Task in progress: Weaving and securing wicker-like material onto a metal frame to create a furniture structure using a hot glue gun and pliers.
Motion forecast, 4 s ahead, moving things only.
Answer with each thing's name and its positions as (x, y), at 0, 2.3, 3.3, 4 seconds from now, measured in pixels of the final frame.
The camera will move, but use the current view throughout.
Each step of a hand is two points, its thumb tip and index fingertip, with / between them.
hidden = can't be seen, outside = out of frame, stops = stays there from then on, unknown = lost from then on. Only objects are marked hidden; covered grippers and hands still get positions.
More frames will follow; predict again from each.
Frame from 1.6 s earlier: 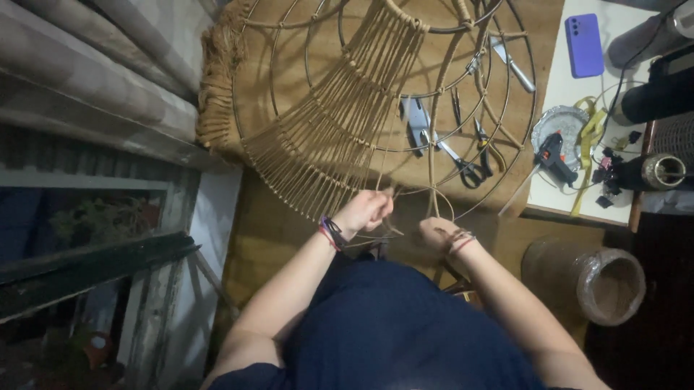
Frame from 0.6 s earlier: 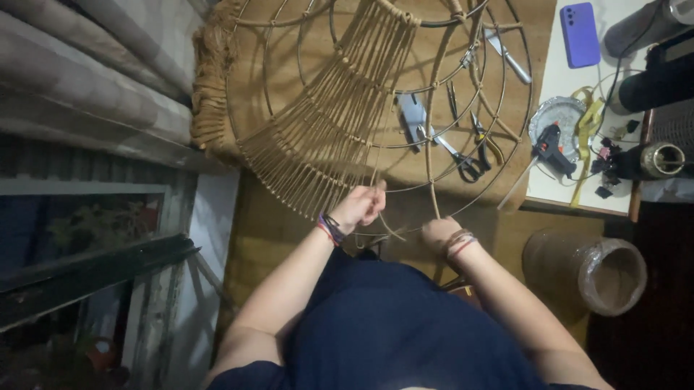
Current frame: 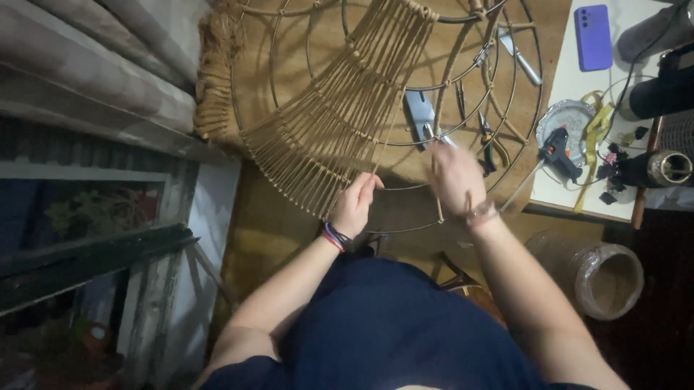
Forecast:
long tan wicker strand: (378, 184) (387, 184) (395, 218) (384, 236)
left hand: (372, 181)/(384, 185) (376, 158)/(389, 158) (379, 195)/(384, 211) (388, 197)/(376, 218)
right hand: (430, 166)/(431, 152) (399, 189)/(399, 200) (403, 248)/(407, 250) (397, 230)/(392, 229)

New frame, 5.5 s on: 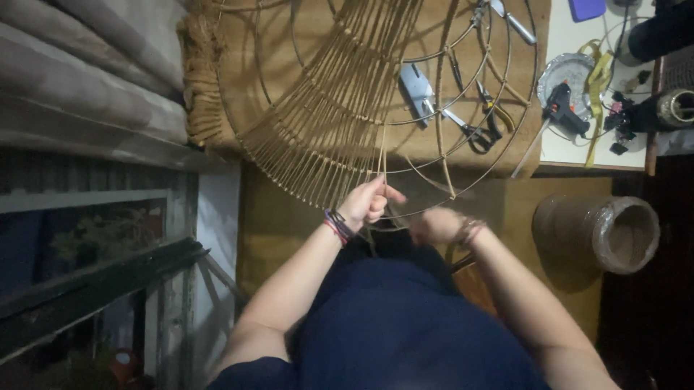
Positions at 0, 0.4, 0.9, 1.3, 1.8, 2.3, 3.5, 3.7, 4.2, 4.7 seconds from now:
long tan wicker strand: (390, 214) (382, 201) (383, 225) (369, 172) (368, 165) (373, 169) (408, 181) (432, 178) (391, 252) (406, 237)
left hand: (381, 176)/(397, 195) (377, 182)/(386, 185) (376, 180)/(375, 181) (371, 189)/(364, 193) (361, 186)/(360, 186) (362, 186)/(360, 188) (380, 183)/(395, 179) (379, 176)/(392, 177) (377, 214)/(386, 222) (389, 225)/(383, 231)
right hand: (413, 220)/(421, 225) (466, 126)/(451, 126) (451, 157)/(455, 136) (392, 143)/(379, 134) (400, 177)/(401, 164) (393, 181)/(390, 168) (417, 182)/(416, 187) (462, 217)/(457, 219) (405, 259)/(411, 262) (420, 218)/(421, 224)

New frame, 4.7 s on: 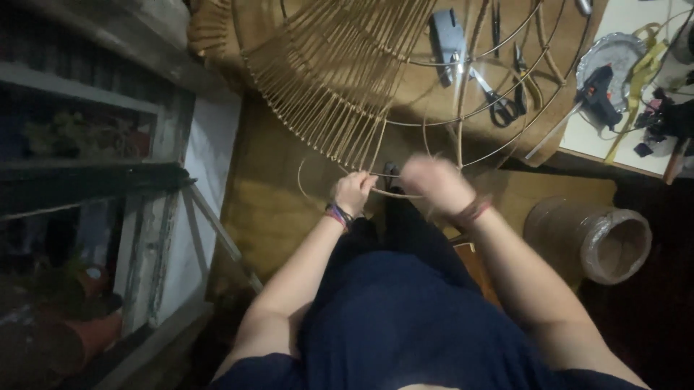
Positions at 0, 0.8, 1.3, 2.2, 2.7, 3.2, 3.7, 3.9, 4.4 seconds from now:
long tan wicker strand: (393, 194) (388, 171) (394, 148) (367, 193) (365, 175) (372, 183) (388, 202) (382, 233) (381, 226)
left hand: (377, 180)/(370, 186) (372, 179)/(364, 195) (371, 173)/(377, 191) (359, 174)/(361, 171) (358, 183)/(363, 185) (372, 169)/(377, 166) (360, 175)/(380, 172) (358, 179)/(366, 179) (370, 189)/(370, 205)
right hand: (412, 173)/(411, 181) (429, 116)/(420, 130) (389, 214)/(390, 211) (449, 175)/(452, 169) (384, 179)/(387, 171) (353, 175)/(358, 178) (381, 240)/(382, 247) (406, 213)/(396, 219) (407, 242)/(408, 242)

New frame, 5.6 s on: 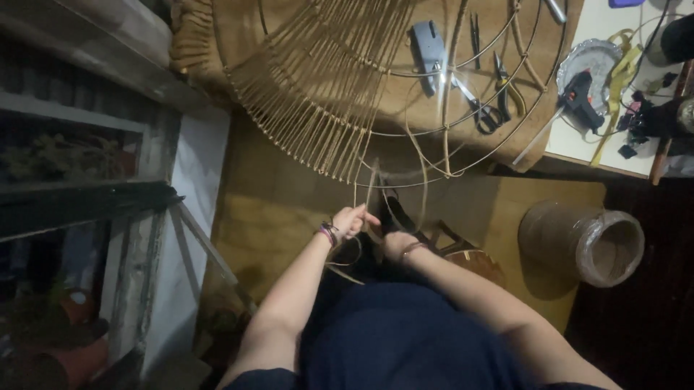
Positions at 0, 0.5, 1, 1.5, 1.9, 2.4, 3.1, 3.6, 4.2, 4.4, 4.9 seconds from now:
long tan wicker strand: (369, 200) (372, 191) (368, 202) (386, 188) (387, 183) (395, 170) (410, 152) (444, 183) (429, 125) (423, 122) (414, 108)
left hand: (363, 205)/(371, 219) (359, 212)/(358, 211) (356, 202)/(354, 207) (348, 193)/(352, 201) (383, 156)/(385, 162) (365, 180)/(360, 185) (376, 111)/(390, 120) (368, 152)/(375, 142) (390, 154)/(372, 133) (389, 123)/(375, 104) (404, 151)/(393, 128)
right hand: (384, 245)/(387, 246) (395, 193)/(388, 200) (419, 153)/(405, 168) (422, 162)/(428, 150) (376, 115)/(381, 122) (392, 123)/(396, 123) (428, 181)/(439, 183) (482, 204)/(492, 202) (422, 59)/(418, 68) (393, 62)/(384, 56) (386, 55)/(386, 58)

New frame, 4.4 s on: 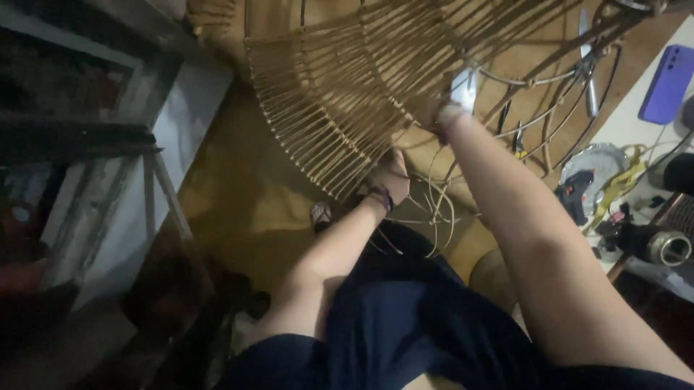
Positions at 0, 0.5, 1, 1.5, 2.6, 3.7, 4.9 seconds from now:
long tan wicker strand: (434, 179) (433, 173) (429, 211) (443, 204) (450, 181) (441, 169) (469, 213)
left hand: (401, 169)/(392, 146) (408, 199)/(404, 174) (415, 114)/(430, 131) (428, 126)/(435, 132) (416, 152)/(423, 166) (457, 165)/(447, 156) (459, 195)/(453, 219)
right hand: (423, 117)/(415, 106) (421, 117)/(419, 115) (442, 154)/(450, 160) (494, 224)/(501, 229) (517, 112)/(517, 122) (438, 110)/(433, 107) (443, 97)/(444, 97)

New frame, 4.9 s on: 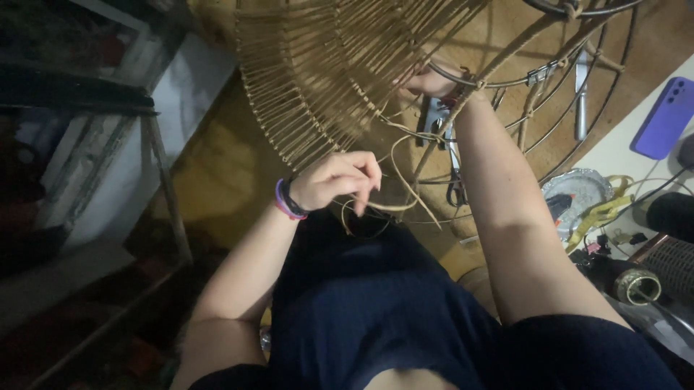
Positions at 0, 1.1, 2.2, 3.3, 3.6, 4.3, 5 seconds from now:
long tan wicker strand: (396, 204) (391, 147) (439, 99) (401, 160) (387, 167) (385, 172) (388, 193)
black binder clip: (538, 76) (538, 76) (538, 76) (425, 120) (431, 100) (431, 96) (445, 89)
left hand: (369, 180)/(363, 203) (391, 159)/(395, 136) (458, 96)/(446, 97) (400, 142)/(410, 138) (398, 141)/(409, 137) (393, 140)/(406, 139) (398, 142)/(412, 127)
right hand: (397, 86)/(398, 86) (464, 37)/(468, 43) (495, 45)/(498, 25) (436, 130)/(433, 115) (439, 110)/(440, 96) (446, 98)/(463, 87) (483, 143)/(504, 127)

